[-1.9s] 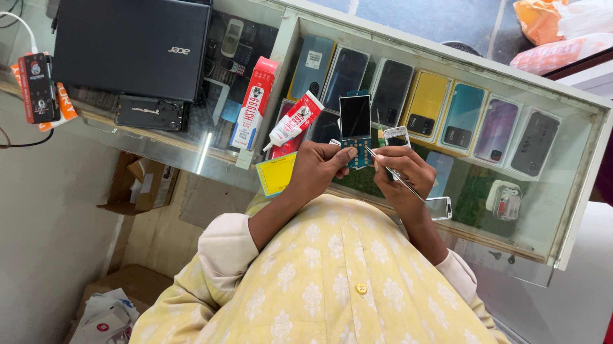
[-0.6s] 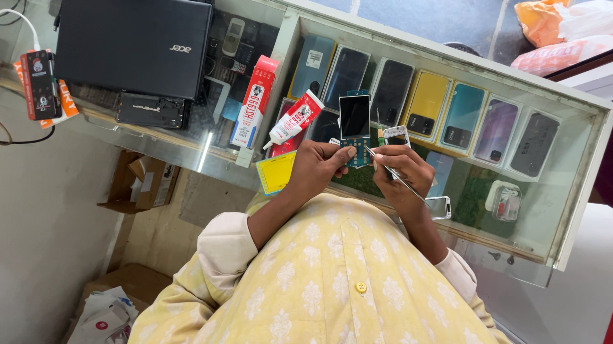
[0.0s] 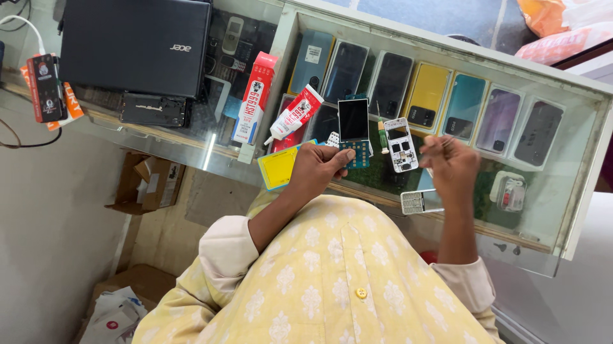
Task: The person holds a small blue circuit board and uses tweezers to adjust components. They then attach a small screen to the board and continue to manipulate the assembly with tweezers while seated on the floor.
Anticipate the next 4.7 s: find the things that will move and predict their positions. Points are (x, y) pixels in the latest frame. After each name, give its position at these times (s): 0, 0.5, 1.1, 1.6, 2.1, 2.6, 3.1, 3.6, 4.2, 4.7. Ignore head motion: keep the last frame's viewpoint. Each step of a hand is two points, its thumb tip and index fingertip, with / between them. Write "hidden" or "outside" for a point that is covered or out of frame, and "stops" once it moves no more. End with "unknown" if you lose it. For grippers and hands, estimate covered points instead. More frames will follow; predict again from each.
blue circuit board: (356, 145) (361, 155) (371, 167) (370, 171) (359, 165) (349, 165) (334, 166) (326, 180) (358, 180) (364, 175)
metal tweezers: (431, 151) (467, 159) (464, 155) stops
small black phone screen: (353, 119) (361, 131) (376, 146) (373, 152) (357, 152) (363, 172) (375, 181) (376, 180) hidden hidden
left hand: (353, 152)/(348, 169) (356, 162)/(351, 179) (366, 175)/(362, 186) (367, 175)/(358, 180) (368, 164)/(361, 152) (352, 160)/(357, 150) (321, 149)/(351, 146) (306, 159)/(355, 161) (340, 163)/(380, 156) (350, 168)/(378, 144)
right hand: (428, 138)/(427, 147) (459, 158)/(470, 171) (372, 172)/(366, 170) (371, 175)/(367, 176) (357, 178)/(366, 167) (366, 176)/(368, 159) (374, 175)/(377, 166) (370, 173)/(371, 168) (406, 187)/(407, 157) (355, 220)/(367, 155)

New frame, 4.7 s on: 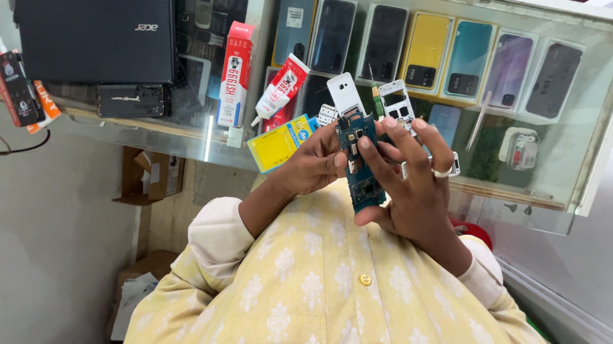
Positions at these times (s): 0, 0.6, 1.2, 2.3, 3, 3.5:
blue circuit board: (360, 161) (358, 156) (361, 140) (366, 134) (354, 156) (349, 167)
left hand: (342, 156)/(374, 123) (342, 147)/(369, 114) (338, 131)/(371, 99) (336, 114)/(384, 89) (324, 141)/(374, 119) (319, 156)/(370, 132)
right hand: (350, 219)/(360, 140) (348, 223)/(365, 138) (373, 162)/(368, 157) (407, 182)/(423, 174) (353, 205)/(360, 180) (356, 221)/(365, 185)

